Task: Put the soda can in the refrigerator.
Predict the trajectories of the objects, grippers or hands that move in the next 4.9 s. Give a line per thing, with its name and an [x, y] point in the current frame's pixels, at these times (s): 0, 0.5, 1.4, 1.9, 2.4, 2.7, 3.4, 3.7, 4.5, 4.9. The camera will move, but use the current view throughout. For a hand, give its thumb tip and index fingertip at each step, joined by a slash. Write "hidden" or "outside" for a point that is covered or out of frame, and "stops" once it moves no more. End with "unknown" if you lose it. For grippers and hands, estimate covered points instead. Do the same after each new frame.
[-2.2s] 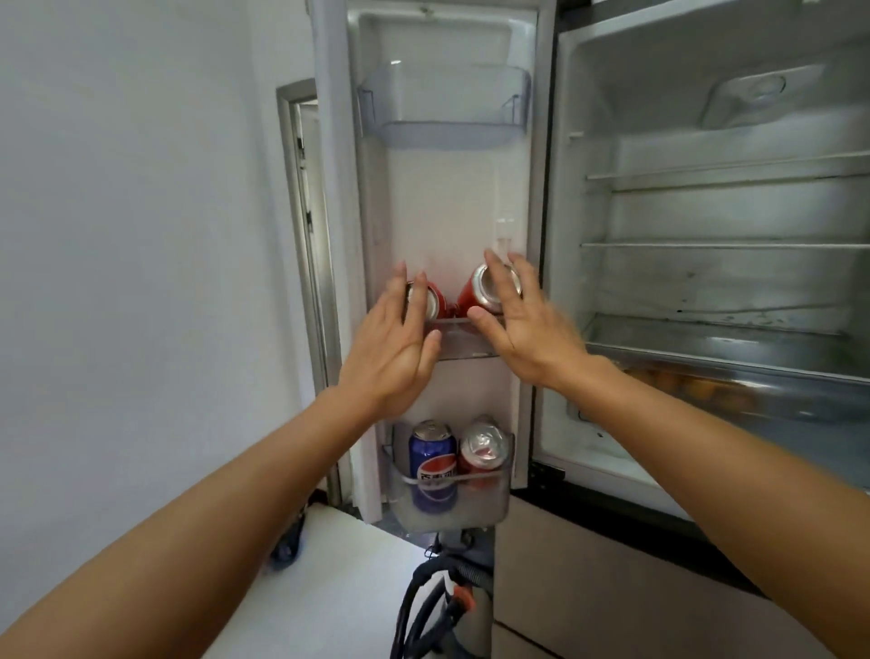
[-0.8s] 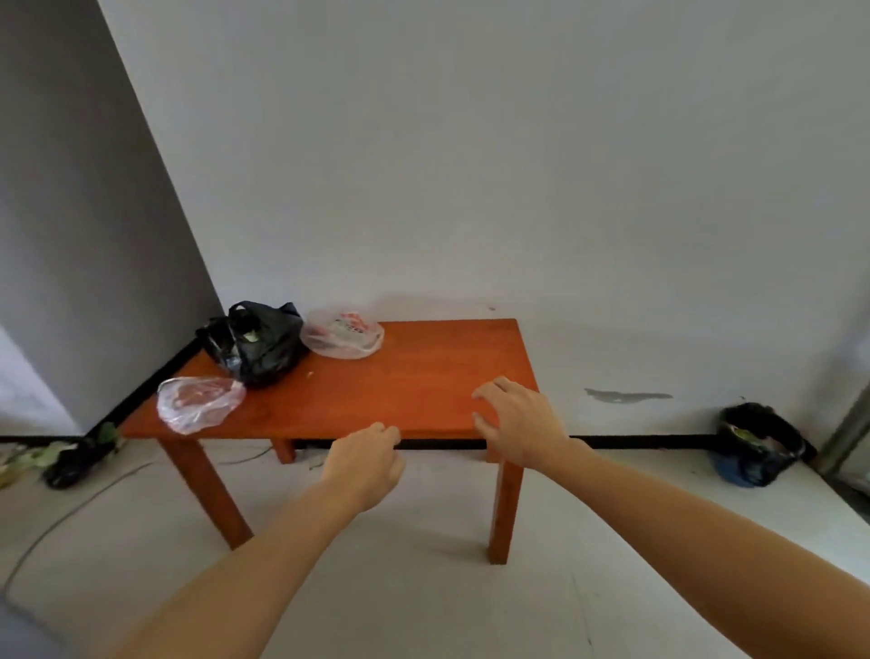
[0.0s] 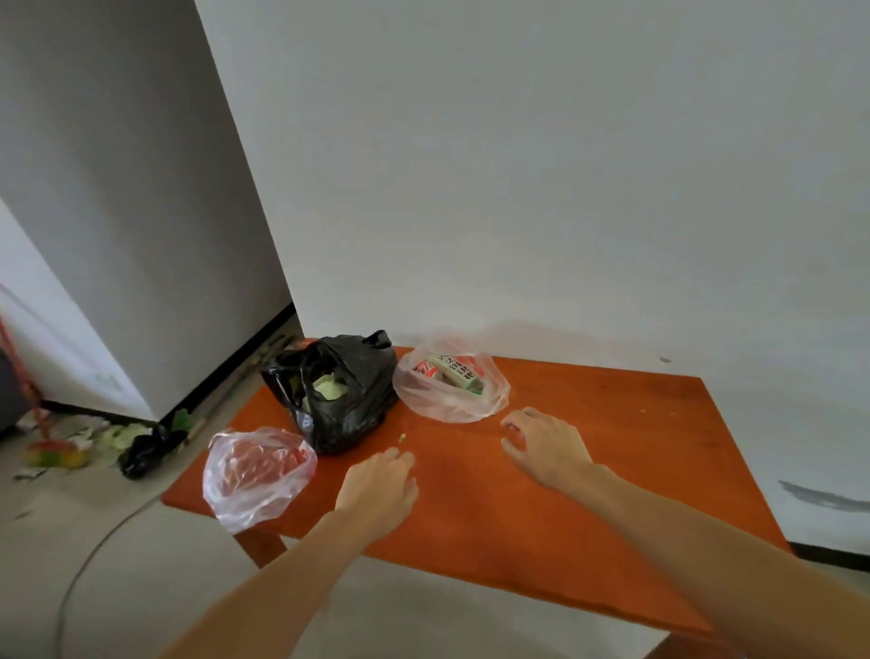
red Coca-Cola can: [427, 370] [427, 370] [427, 370] [427, 370] [427, 370] [435, 389] [443, 378] [431, 328] [662, 447] hidden
white and green food packet: [459, 372] [459, 372] [446, 366] [465, 374] [489, 374] [490, 396] [498, 386] [518, 346] outside hidden
left hand: [417, 466]/[415, 458] [436, 364]/[440, 362] [428, 361]/[425, 363] [420, 364]/[432, 364] [409, 390]/[419, 376] [421, 376]/[431, 367] [447, 394]/[446, 369] [443, 339]/[433, 325] [656, 493]/[677, 442] unknown
right hand: [497, 433]/[499, 420] [489, 375]/[492, 369] [449, 384]/[460, 362] [471, 384]/[472, 382] [475, 389]/[497, 384] [480, 406]/[503, 399] [483, 395]/[504, 394] [492, 345]/[516, 354] [822, 644]/outside unknown

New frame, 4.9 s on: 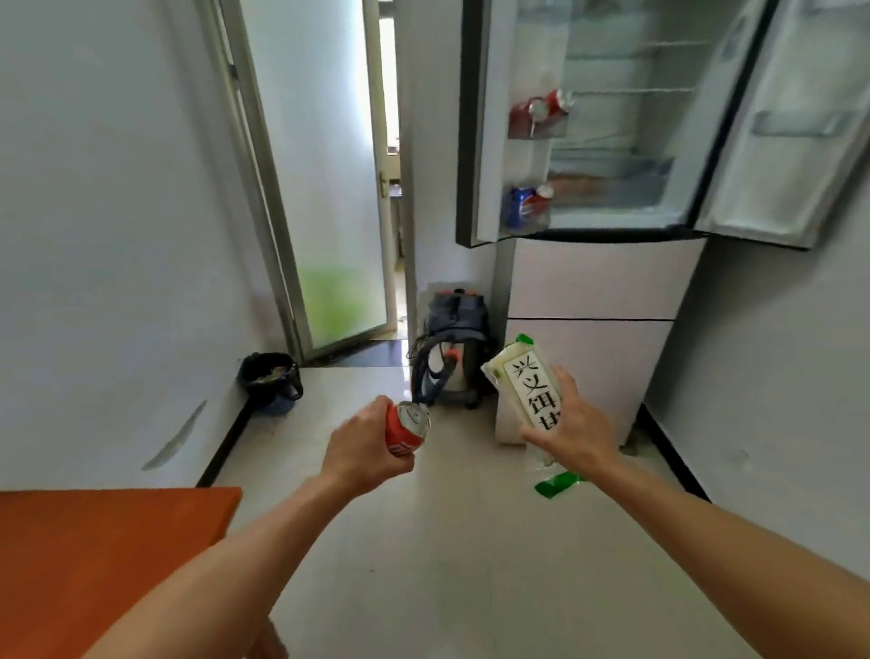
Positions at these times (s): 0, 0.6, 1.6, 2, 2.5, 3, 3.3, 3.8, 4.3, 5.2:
red Coca-Cola can: [405, 428] [595, 300] [798, 64] [785, 103] [798, 116] [803, 118] [803, 118] hidden hidden hidden
white and green food packet: [533, 399] [704, 317] [760, 235] [754, 228] [750, 230] [722, 215] [669, 178] [603, 142] [549, 150] [538, 149]
left hand: [414, 458]/[395, 418] [603, 316]/[595, 288] [826, 60]/[797, 45] [799, 94]/[788, 74] [791, 105]/[776, 107] [688, 133]/[677, 138] [596, 156]/[589, 157] [564, 159]/[556, 157] [554, 158]/[546, 164] [556, 159]/[545, 164]
right hand: [517, 427]/[553, 363] [684, 329]/[732, 290] [743, 248]/[779, 212] [739, 239]/[772, 207] [740, 242]/[764, 207] [715, 229]/[733, 195] [659, 192]/[677, 156] [595, 141]/[604, 130] [548, 137]/[549, 139] [557, 133]/[559, 141]

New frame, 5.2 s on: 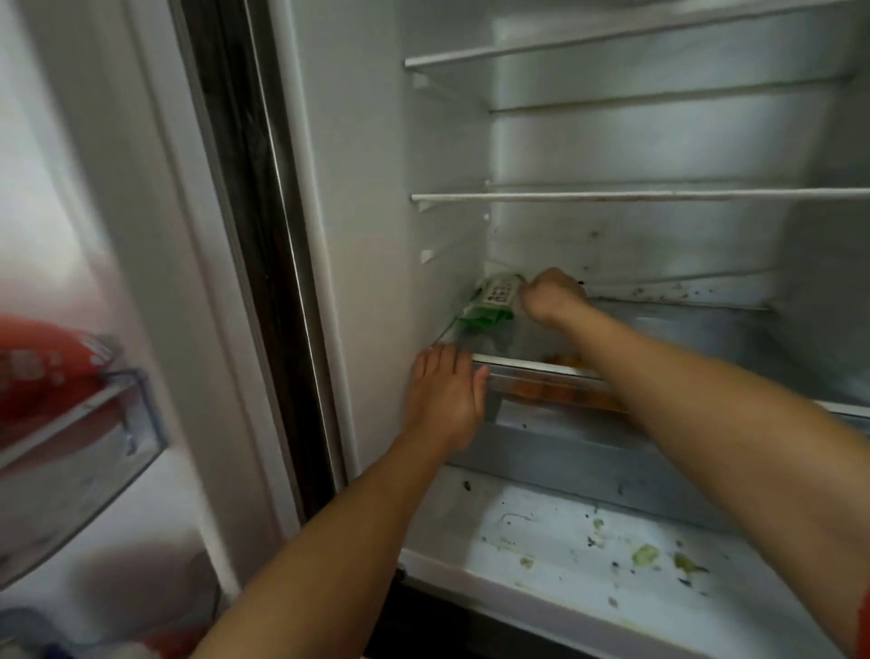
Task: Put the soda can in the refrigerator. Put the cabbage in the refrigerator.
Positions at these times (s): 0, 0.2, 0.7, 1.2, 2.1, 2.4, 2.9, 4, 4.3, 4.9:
left hand: [478, 366]/[462, 367] [470, 390]/[461, 370] outside/[389, 644] unknown
right hand: [517, 282]/[532, 296] [554, 311]/[565, 323] [479, 508]/[480, 492] outside unknown

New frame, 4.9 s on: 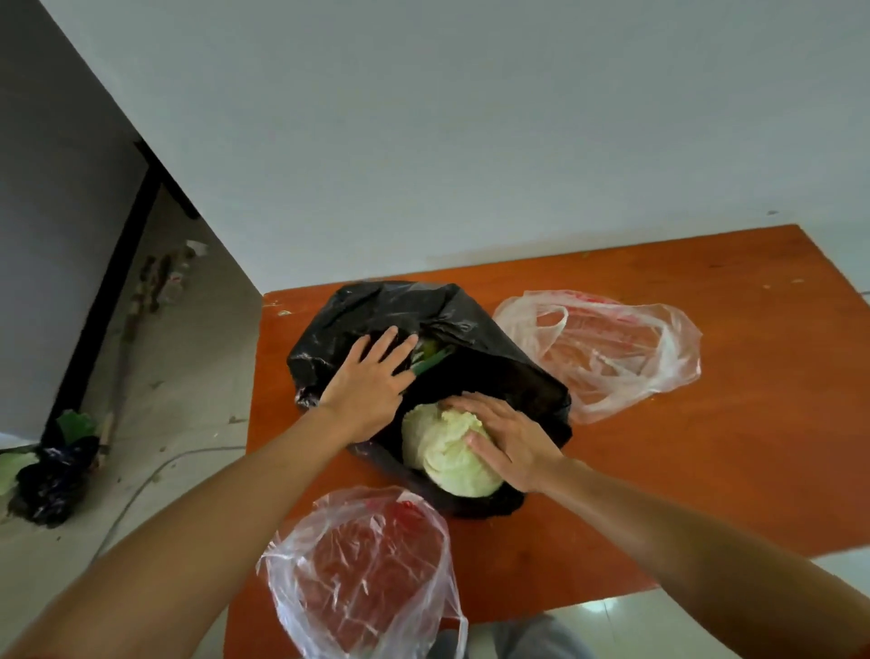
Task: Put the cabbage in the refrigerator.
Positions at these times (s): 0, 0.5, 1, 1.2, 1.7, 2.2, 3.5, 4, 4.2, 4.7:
pale green cabbage: [453, 448] [500, 444] [541, 465] [567, 460] [581, 466] [706, 533] hidden hidden hidden hidden
black plastic bag: [424, 387] [404, 392] stops
left hand: [405, 394]/[415, 367] [464, 430]/[458, 408] [535, 435]/[527, 410] [547, 402]/[549, 402] [555, 427]/[539, 410] [697, 508]/[678, 453] unknown
right hand: [469, 429]/[454, 398] [553, 418]/[530, 394] [572, 424]/[558, 400] [609, 420]/[588, 403] [612, 437]/[604, 408] [783, 539]/[774, 483] unknown

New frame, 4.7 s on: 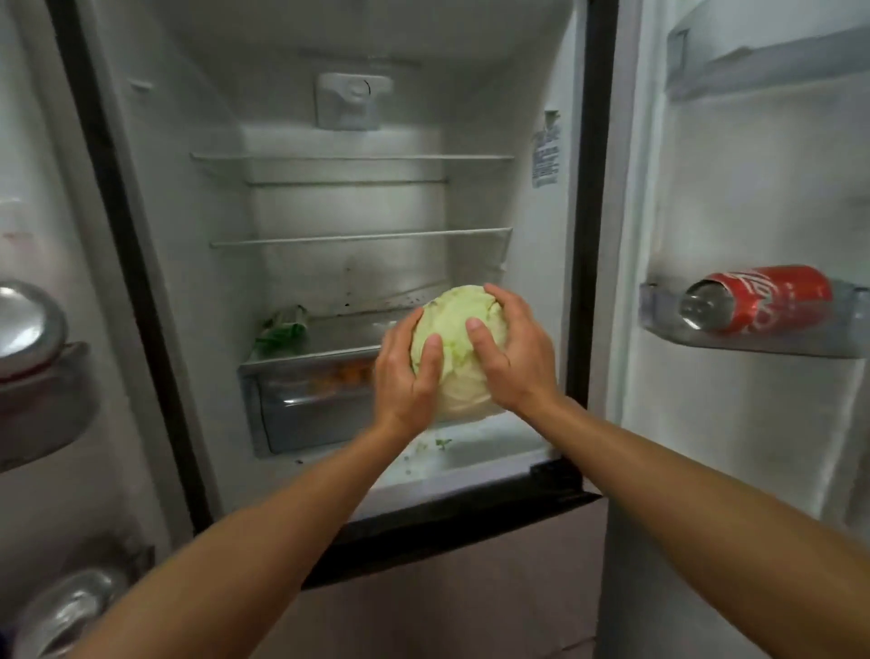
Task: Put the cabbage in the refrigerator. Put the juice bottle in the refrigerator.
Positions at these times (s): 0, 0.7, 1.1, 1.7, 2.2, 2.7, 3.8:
pale green cabbage: [461, 349] [429, 285] [425, 286] [426, 281] [427, 283] [427, 283] hidden
left hand: [435, 331]/[424, 307] [414, 260]/[412, 264] [412, 265]/[409, 266] [415, 288]/[404, 274] [383, 314]/[379, 315] [302, 481]/[290, 483] unknown
right hand: [472, 316]/[483, 286] [432, 255]/[441, 255] [426, 258]/[437, 260] [431, 265]/[446, 252] [425, 306]/[430, 300] [337, 430]/[335, 417] unknown

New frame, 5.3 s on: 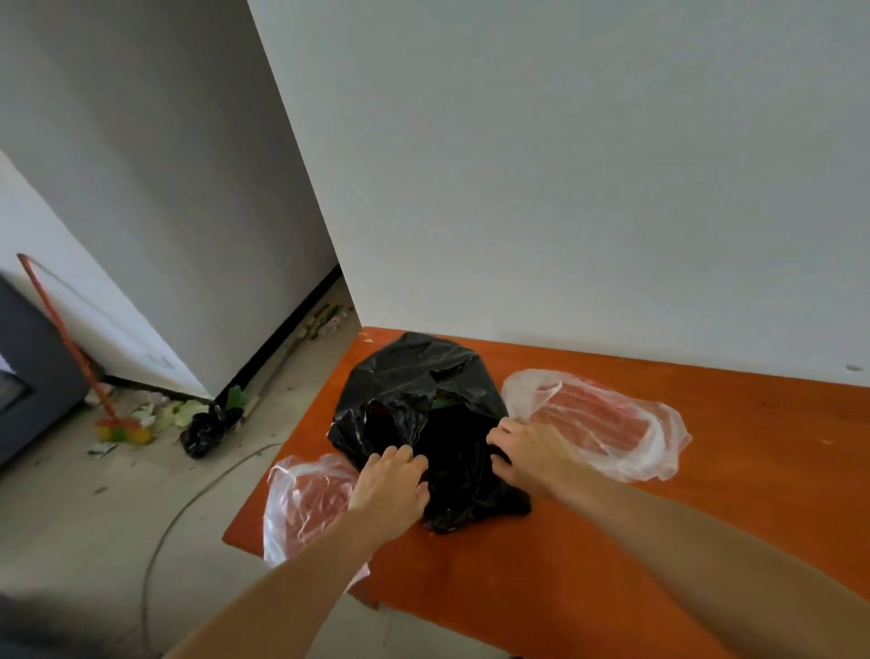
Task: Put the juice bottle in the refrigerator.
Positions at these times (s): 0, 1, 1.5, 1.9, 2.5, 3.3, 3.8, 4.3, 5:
orange juice bottle: hidden [411, 389] [409, 395] [393, 372] [407, 355] [419, 388] [413, 382] [407, 389] [481, 402]
black plastic bag: [426, 425] [419, 406] [428, 410] [423, 415] [402, 402] stops
left hand: [427, 474]/[427, 456] [358, 389]/[371, 372] [346, 407]/[366, 382] [352, 409]/[370, 394] [389, 325]/[384, 333] [364, 341]/[365, 357] [364, 340]/[363, 355] [362, 350]/[364, 362] [406, 339]/[426, 346]
right hand: [488, 448]/[486, 435] [434, 358]/[444, 358] [400, 409]/[397, 373] [388, 390]/[400, 341] [406, 360]/[424, 334] [491, 390]/[492, 398] [479, 361]/[483, 366] [450, 361]/[474, 376] [568, 409]/[618, 407]

